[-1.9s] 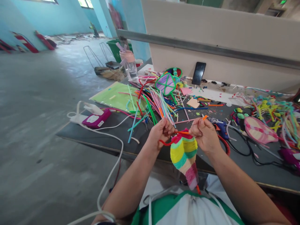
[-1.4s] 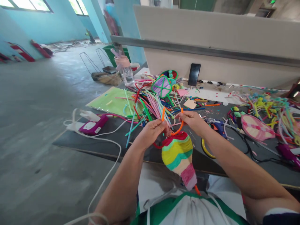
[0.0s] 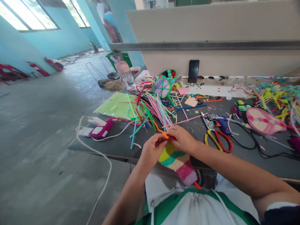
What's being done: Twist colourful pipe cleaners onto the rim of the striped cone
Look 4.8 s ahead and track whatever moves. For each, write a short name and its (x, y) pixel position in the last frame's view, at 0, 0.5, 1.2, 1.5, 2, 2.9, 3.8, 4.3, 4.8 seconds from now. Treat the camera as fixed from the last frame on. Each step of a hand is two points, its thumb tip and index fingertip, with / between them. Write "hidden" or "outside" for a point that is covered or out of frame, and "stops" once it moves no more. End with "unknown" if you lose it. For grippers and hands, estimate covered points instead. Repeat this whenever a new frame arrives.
striped pipe-cleaner cone: (177, 161) (181, 160) (182, 163) (184, 162) (184, 161) (193, 165) (192, 164) (188, 160) (188, 162)
orange pipe cleaner: (165, 135) (178, 138) (183, 140) (185, 140) (185, 140) (196, 144) (195, 142) (192, 143) (194, 145)
left hand: (165, 141)/(166, 139) (175, 139)/(172, 143) (181, 140)/(182, 139) (182, 140)/(182, 138) (183, 140)/(182, 139) (190, 146)/(192, 145) (188, 146)/(191, 143) (188, 144)/(187, 140) (193, 146)/(191, 145)
right hand: (169, 138)/(165, 138) (180, 138)/(179, 140) (185, 142)/(186, 142) (190, 137)/(189, 133) (189, 138)/(190, 138) (197, 144)/(197, 143) (195, 140)/(195, 144) (199, 141)/(198, 144) (199, 143)/(197, 144)

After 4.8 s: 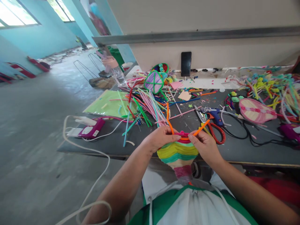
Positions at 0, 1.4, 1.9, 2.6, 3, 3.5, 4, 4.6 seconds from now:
orange pipe cleaner: (185, 138) (184, 137) (183, 137) (182, 135) (181, 136) (180, 135) (169, 129) (180, 136)
left hand: (183, 139)/(182, 139) (183, 139)/(180, 139) (182, 139)/(181, 138) (181, 138)/(177, 136) (180, 138)/(178, 135) (179, 139)/(177, 137) stops
right hand: (189, 135)/(189, 137) (189, 130)/(190, 129) (186, 137)/(184, 133) (187, 135)/(193, 131) (186, 137)/(191, 128) (184, 136)/(181, 133) (177, 133)/(180, 143) (185, 131)/(185, 134)

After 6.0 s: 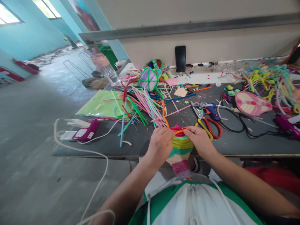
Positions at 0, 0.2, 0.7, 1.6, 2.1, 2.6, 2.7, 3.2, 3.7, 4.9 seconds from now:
striped pipe-cleaner cone: (179, 151) (179, 150) (178, 151) (175, 154) (173, 152) (174, 152) (174, 152) (176, 150) (178, 151) (174, 152)
orange pipe cleaner: (178, 131) (178, 130) (176, 131) (181, 129) (172, 132) (175, 132) (175, 132) (174, 131) (177, 132) (176, 134)
left hand: (173, 134)/(175, 138) (172, 134)/(175, 137) (171, 134)/(173, 135) (180, 123)/(180, 126) (171, 127)/(172, 131) (176, 128)/(176, 130) (177, 128)/(175, 130) (164, 128)/(165, 126) (171, 130)/(173, 128) (175, 132)/(175, 138)

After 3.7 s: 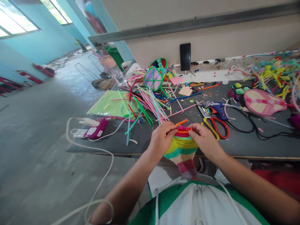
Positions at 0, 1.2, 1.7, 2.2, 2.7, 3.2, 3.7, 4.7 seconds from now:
striped pipe-cleaner cone: (183, 151) (179, 151) (178, 150) (179, 151) (177, 153) stops
orange pipe cleaner: (182, 131) (181, 134) (178, 129) (179, 136) (178, 135) (178, 136) (178, 136) (180, 130)
left hand: (176, 130)/(178, 128) (180, 131)/(180, 137) (170, 121)/(174, 123) (175, 136)/(177, 134) (173, 136)/(175, 137) (174, 138)/(173, 139) (174, 131)/(175, 140) (178, 134)/(178, 139)
right hand: (188, 131)/(187, 130) (186, 133)/(185, 131) (184, 130)/(182, 128) (183, 133)/(183, 132) (182, 137)/(181, 134) (183, 139)/(181, 136) (183, 139)/(182, 136) (190, 131)/(187, 128)

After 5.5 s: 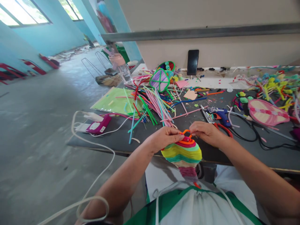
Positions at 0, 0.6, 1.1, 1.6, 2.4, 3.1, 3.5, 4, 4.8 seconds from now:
striped pipe-cleaner cone: (183, 156) (183, 155) (181, 155) (182, 153) (183, 157) (180, 153) (189, 118) (193, 112) (192, 123)
orange pipe cleaner: (187, 133) (186, 136) (187, 138) (187, 135) (189, 137) (183, 133) (205, 97) (208, 93) (205, 105)
left hand: (187, 138)/(186, 142) (186, 136)/(185, 141) (184, 136)/(184, 140) (182, 133)/(183, 130) (182, 135)/(186, 132) (179, 131)/(183, 132) (171, 94)/(176, 94) (184, 101)/(181, 92) (186, 104)/(183, 103)
right hand: (192, 135)/(190, 136) (191, 138)/(186, 132) (195, 137)/(194, 140) (197, 130)/(198, 132) (196, 132)/(195, 134) (192, 132)/(190, 124) (203, 107)/(199, 102) (209, 104)/(202, 99) (206, 105)/(201, 107)

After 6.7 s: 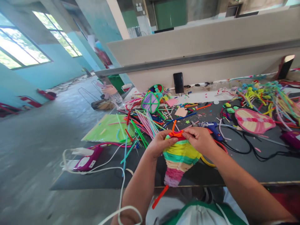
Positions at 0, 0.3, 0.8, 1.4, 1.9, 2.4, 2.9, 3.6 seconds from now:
striped pipe-cleaner cone: (180, 157) (181, 156) (178, 151) (188, 156) (186, 184) (183, 183) (181, 186) (181, 188)
orange pipe cleaner: (176, 134) (175, 134) (170, 128) (185, 130) (184, 158) (182, 161) (183, 166) (180, 166)
left hand: (179, 140)/(179, 135) (180, 138)/(180, 137) (174, 132)/(174, 130) (178, 158)/(174, 137) (182, 168)/(180, 148) (181, 170)/(180, 162) (178, 163)/(179, 165) (175, 161)/(176, 164)
right hand: (183, 133)/(184, 139) (183, 135)/(182, 139) (191, 130)/(187, 128) (195, 137)/(192, 122) (197, 163)/(195, 148) (190, 166)/(186, 154) (187, 169)/(183, 159) (186, 168)/(181, 158)

